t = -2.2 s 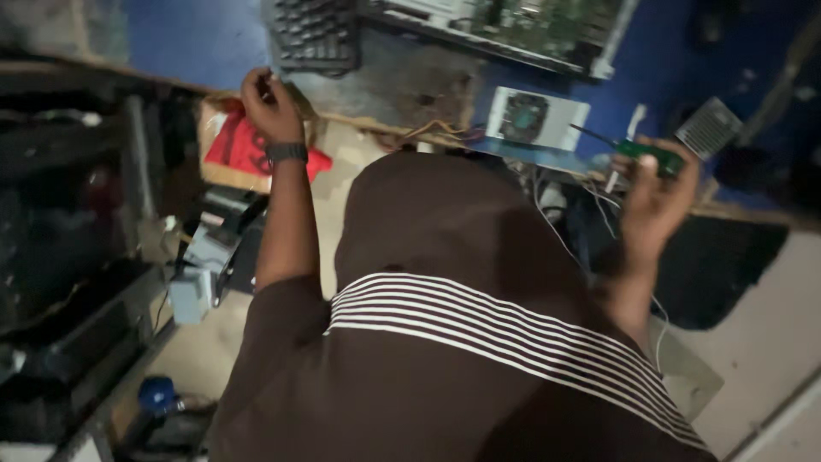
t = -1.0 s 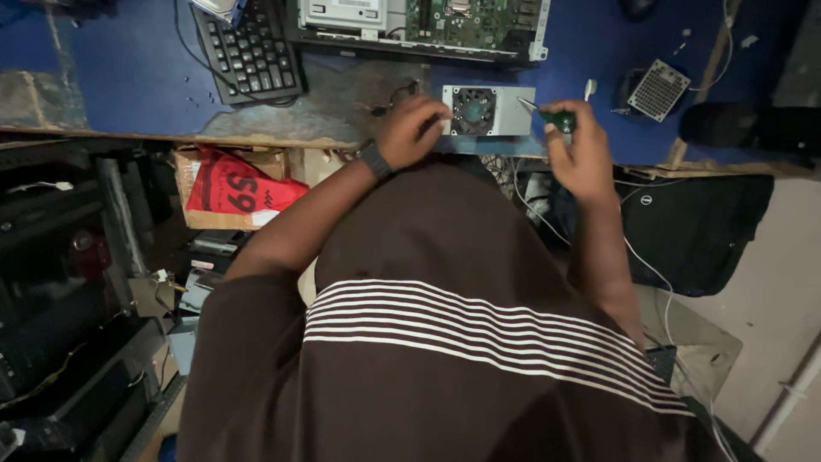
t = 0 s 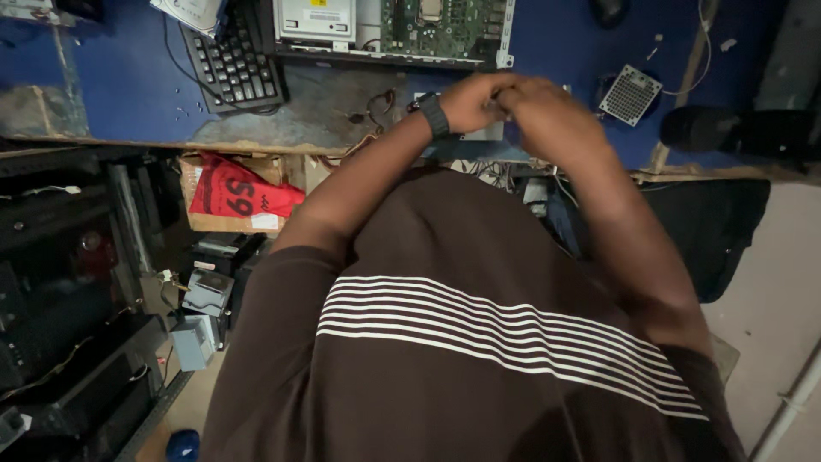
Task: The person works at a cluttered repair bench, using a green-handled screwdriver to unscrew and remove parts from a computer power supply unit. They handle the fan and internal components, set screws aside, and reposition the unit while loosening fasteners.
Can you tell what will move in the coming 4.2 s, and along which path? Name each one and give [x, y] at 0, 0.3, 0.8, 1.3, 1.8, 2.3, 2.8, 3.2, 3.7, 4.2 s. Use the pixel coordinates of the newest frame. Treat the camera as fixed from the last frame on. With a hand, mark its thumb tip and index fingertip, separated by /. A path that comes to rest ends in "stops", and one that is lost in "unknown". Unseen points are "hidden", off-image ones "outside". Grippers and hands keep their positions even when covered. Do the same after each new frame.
green-handled screwdriver: [503, 98] [508, 88] [511, 97] [507, 100] [510, 97] [513, 95] [537, 99] [563, 119] [565, 144] [557, 152]
left hand: [513, 118]/[528, 91] [511, 103]/[513, 86] [517, 112]/[528, 88] [510, 113]/[527, 93] [504, 111]/[517, 87] [507, 107]/[517, 83] [474, 109]/[483, 97] [481, 103]/[479, 102] [488, 100]/[488, 91] [483, 105]/[485, 91]
right hand: [514, 124]/[498, 103] [508, 105]/[520, 89] [521, 97]/[522, 88] [518, 118]/[508, 86] [515, 113]/[524, 91] [507, 107]/[520, 79] [537, 108]/[549, 85] [566, 127]/[583, 107] [569, 147]/[584, 131] [563, 155]/[576, 139]

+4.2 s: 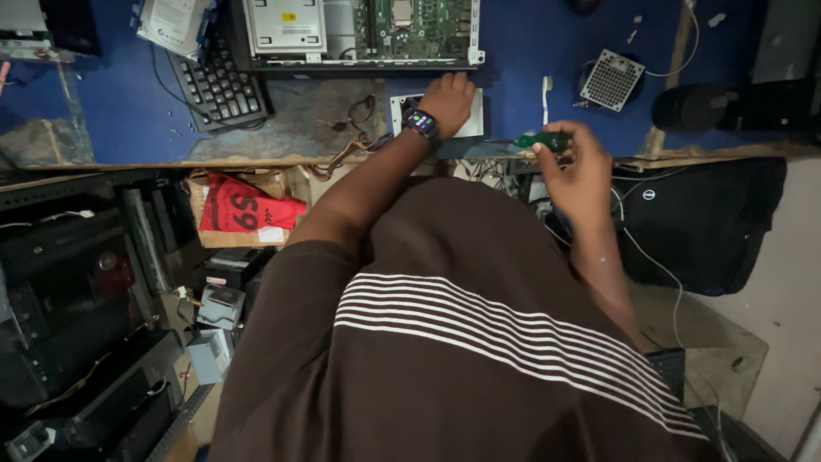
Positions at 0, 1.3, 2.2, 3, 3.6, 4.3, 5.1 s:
green-handled screwdriver: [532, 141] [538, 115] [505, 106] [504, 102] [510, 102] [544, 103] [526, 95]
left hand: [464, 102]/[465, 88] [454, 104]/[457, 97] [456, 101]/[465, 97] [463, 104]/[466, 96] [464, 107]/[467, 98] [457, 99]/[453, 93] [182, 135]/[172, 133]
right hand: [538, 144]/[550, 126] [541, 124]/[553, 103] [516, 116]/[520, 93] [514, 115]/[516, 91] [522, 112]/[524, 88] [559, 111]/[565, 90] [547, 112]/[543, 95]

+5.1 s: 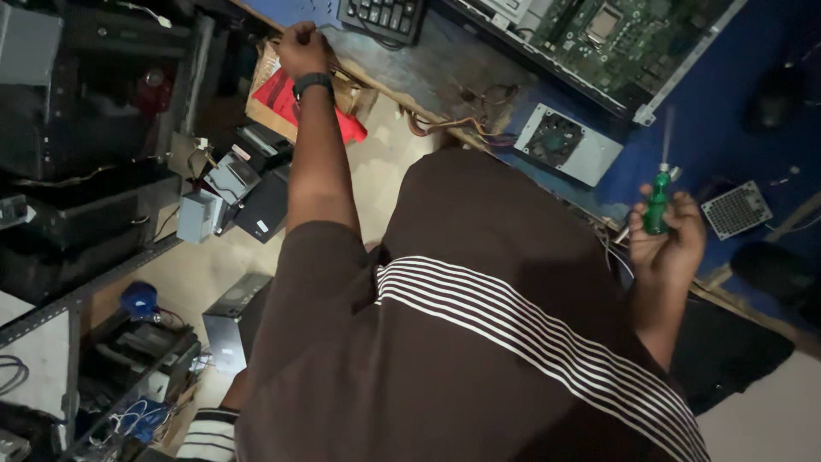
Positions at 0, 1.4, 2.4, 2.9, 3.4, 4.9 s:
green-handled screwdriver: [661, 186] [636, 204] [622, 176] stops
left hand: [317, 16]/[308, 7] [479, 96]/[485, 79] [552, 153]/[569, 143] [612, 184]/[640, 174] [618, 184]/[640, 162] [610, 187]/[635, 165]
right hand: [669, 213]/[676, 196] [637, 207]/[661, 207] [640, 171]/[642, 184] [637, 199]/[641, 179] [630, 173]/[649, 177] [633, 180]/[648, 175]

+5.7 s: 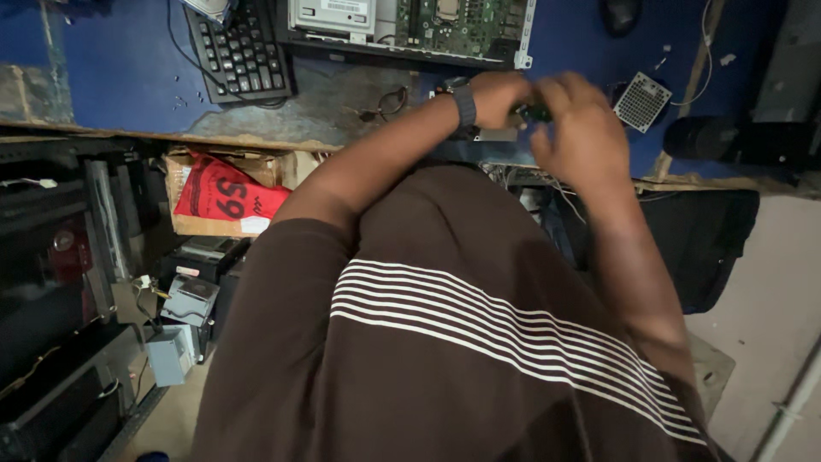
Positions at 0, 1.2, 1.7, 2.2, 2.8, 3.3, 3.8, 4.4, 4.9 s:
green-handled screwdriver: [527, 113] [555, 117] [576, 112] [533, 117] [509, 130] [521, 112] [542, 110] [571, 120] [524, 108]
left hand: [525, 127]/[540, 106] [496, 122]/[495, 116] [393, 98]/[388, 98] [166, 114]/[152, 104] [162, 91]/[149, 76] [170, 132]/[157, 129] [336, 119]/[335, 107] [468, 128]/[473, 113] [466, 148]/[465, 121]
right hand: [540, 127]/[546, 89] [560, 119]/[577, 102] [600, 114]/[613, 97] [560, 112]/[569, 103] [529, 125]/[538, 116] [543, 110]/[549, 99] [570, 97]/[565, 86] [576, 121]/[587, 103] [526, 112]/[531, 97]

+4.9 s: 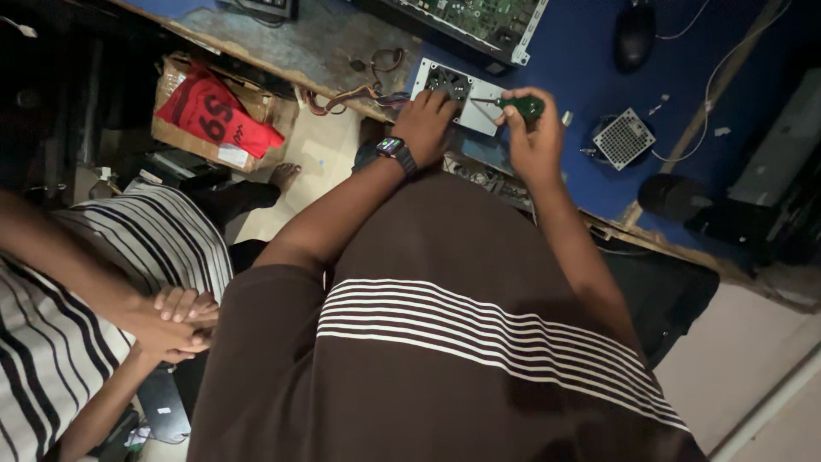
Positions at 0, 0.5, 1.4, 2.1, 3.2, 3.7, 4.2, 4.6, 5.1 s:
green-handled screwdriver: [509, 104] [502, 103] [488, 94] [481, 90] [473, 87] [476, 84] [483, 82] [497, 83] [507, 96]
left hand: [449, 133]/[455, 104] [443, 138]/[449, 108] [487, 101]/[484, 90] [488, 103]/[488, 86] [495, 97]/[498, 66] [481, 94]/[487, 67] [485, 98]/[497, 69] [490, 102]/[490, 74] [465, 98]/[467, 95]
right hand: [510, 108]/[519, 95] [499, 112]/[506, 94] [486, 96]/[512, 99] [468, 95]/[484, 82] [468, 95]/[473, 74] [477, 98]/[478, 75] [499, 96]/[488, 75] [490, 91]/[501, 70] [516, 109]/[520, 88]

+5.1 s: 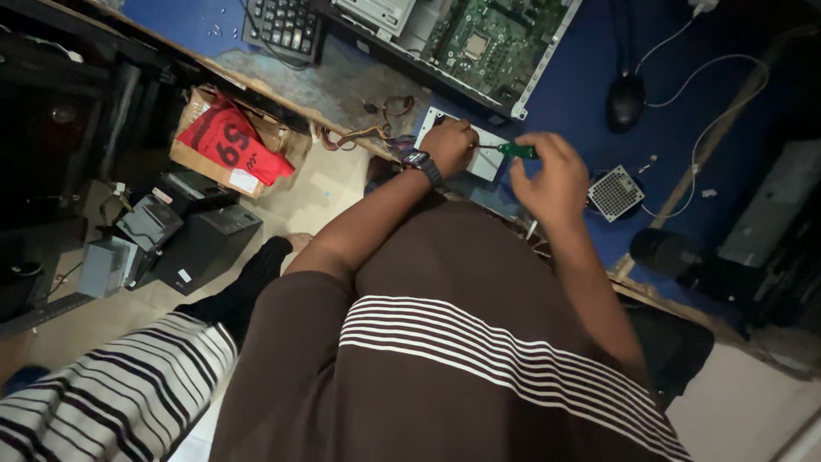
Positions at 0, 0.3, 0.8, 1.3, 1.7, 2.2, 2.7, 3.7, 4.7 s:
green-handled screwdriver: [509, 149] [519, 157] [534, 164] [518, 157] [491, 172] [502, 173] [545, 174] [547, 164] [524, 138]
left hand: [470, 148]/[472, 145] [472, 145]/[471, 138] [451, 115]/[451, 109] [215, 47]/[209, 37] [197, 16]/[188, 6] [189, 26]/[182, 13] [354, 105]/[359, 94] [459, 177]/[475, 138] [512, 151]/[523, 125]
right hand: [518, 161]/[522, 143] [532, 168]/[538, 152] [544, 172]/[560, 156] [542, 154]/[547, 147] [508, 172]/[518, 165] [531, 171]/[540, 168] [551, 180]/[569, 172] [545, 168]/[559, 155] [518, 143]/[540, 142]

